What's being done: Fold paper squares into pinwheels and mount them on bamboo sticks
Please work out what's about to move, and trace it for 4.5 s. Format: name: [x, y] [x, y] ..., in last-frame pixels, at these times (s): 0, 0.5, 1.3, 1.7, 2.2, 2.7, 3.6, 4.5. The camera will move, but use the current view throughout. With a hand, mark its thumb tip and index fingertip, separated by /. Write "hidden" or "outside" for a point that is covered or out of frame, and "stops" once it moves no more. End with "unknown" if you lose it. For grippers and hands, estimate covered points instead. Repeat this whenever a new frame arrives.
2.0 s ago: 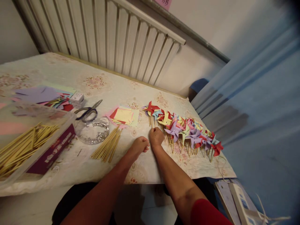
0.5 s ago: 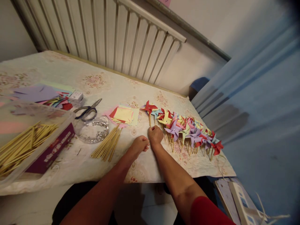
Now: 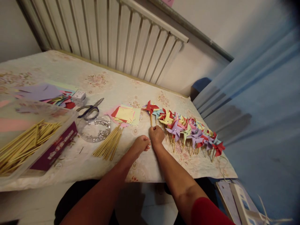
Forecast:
pale yellow paper square: [126, 114] [126, 114] [126, 114] [126, 114] [123, 114] [126, 112] [143, 108] [142, 118]
left hand: [151, 141]/[149, 142] [150, 142]/[149, 142] [147, 139]/[147, 140] [145, 137]/[144, 136] [142, 137]/[143, 134] [142, 138]/[142, 133] [141, 133]/[140, 133] [142, 126]/[140, 128]
right hand: [153, 127]/[153, 130] [155, 126]/[154, 130] [154, 126]/[153, 129] [131, 118]/[129, 116] [124, 119]/[124, 115] [128, 116]/[127, 118] [149, 110]/[147, 112] [148, 119]/[151, 124]

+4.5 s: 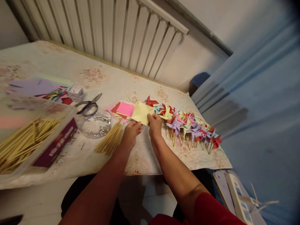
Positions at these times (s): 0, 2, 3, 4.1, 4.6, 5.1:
pale yellow paper square: [142, 113] [145, 130] [149, 151] stops
left hand: [142, 122]/[140, 123] [144, 128]/[142, 128] [141, 130]/[142, 130] [141, 130]/[143, 130] [141, 131]/[143, 131] [142, 133]/[143, 134]
right hand: [149, 114]/[151, 119] [152, 135]/[154, 138] [166, 140]/[163, 139] [142, 136]/[144, 127] stops

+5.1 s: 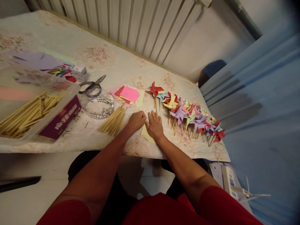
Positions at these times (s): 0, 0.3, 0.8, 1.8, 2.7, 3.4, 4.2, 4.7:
left hand: [143, 119]/[145, 120] [144, 127]/[143, 126] [144, 133]/[146, 127] [144, 133]/[145, 127] [145, 132]/[145, 125] [159, 127]/[161, 121] [154, 127]/[152, 118] [154, 127]/[152, 118]
right hand: [145, 121]/[148, 113] [147, 120]/[149, 113] [147, 120]/[149, 113] [151, 129]/[155, 119] [152, 139]/[150, 131] [153, 138]/[150, 131] [153, 138]/[151, 130] [154, 138]/[152, 131]

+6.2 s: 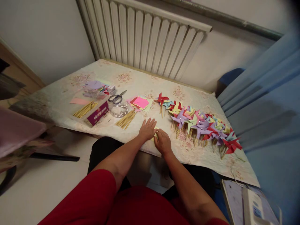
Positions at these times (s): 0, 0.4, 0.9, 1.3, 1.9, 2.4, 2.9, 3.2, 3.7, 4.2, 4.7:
right hand: [156, 137]/[155, 131] [156, 137]/[155, 131] [156, 137]/[155, 132] [156, 137]/[155, 132] [156, 137]/[155, 132] [156, 137]/[155, 131] [156, 137]/[155, 132] [156, 137]/[155, 132] [156, 136]/[156, 131] [162, 133]/[163, 129] [159, 129]/[163, 127]

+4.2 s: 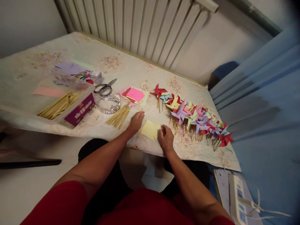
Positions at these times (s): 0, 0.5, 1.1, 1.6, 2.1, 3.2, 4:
pale yellow paper square: [151, 130] [151, 130] [153, 123] [153, 115] [153, 114] [159, 112] [156, 112]
left hand: [143, 114]/[145, 113] [145, 114]/[146, 117] [146, 116]/[147, 119] [149, 114]/[151, 112] [149, 114]/[150, 114] [151, 119]/[152, 115] [150, 114]/[148, 115]
right hand: [161, 131]/[162, 126] [157, 126]/[160, 123] [156, 121]/[158, 119] [154, 114]/[156, 113] [152, 115]/[154, 113] [158, 112]/[160, 110] [153, 113]/[155, 112]

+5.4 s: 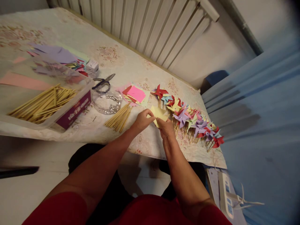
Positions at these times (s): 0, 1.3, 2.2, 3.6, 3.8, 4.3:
right hand: [157, 118]/[158, 115] [153, 116]/[155, 113] [156, 115]/[156, 114] [156, 117]/[155, 121] stops

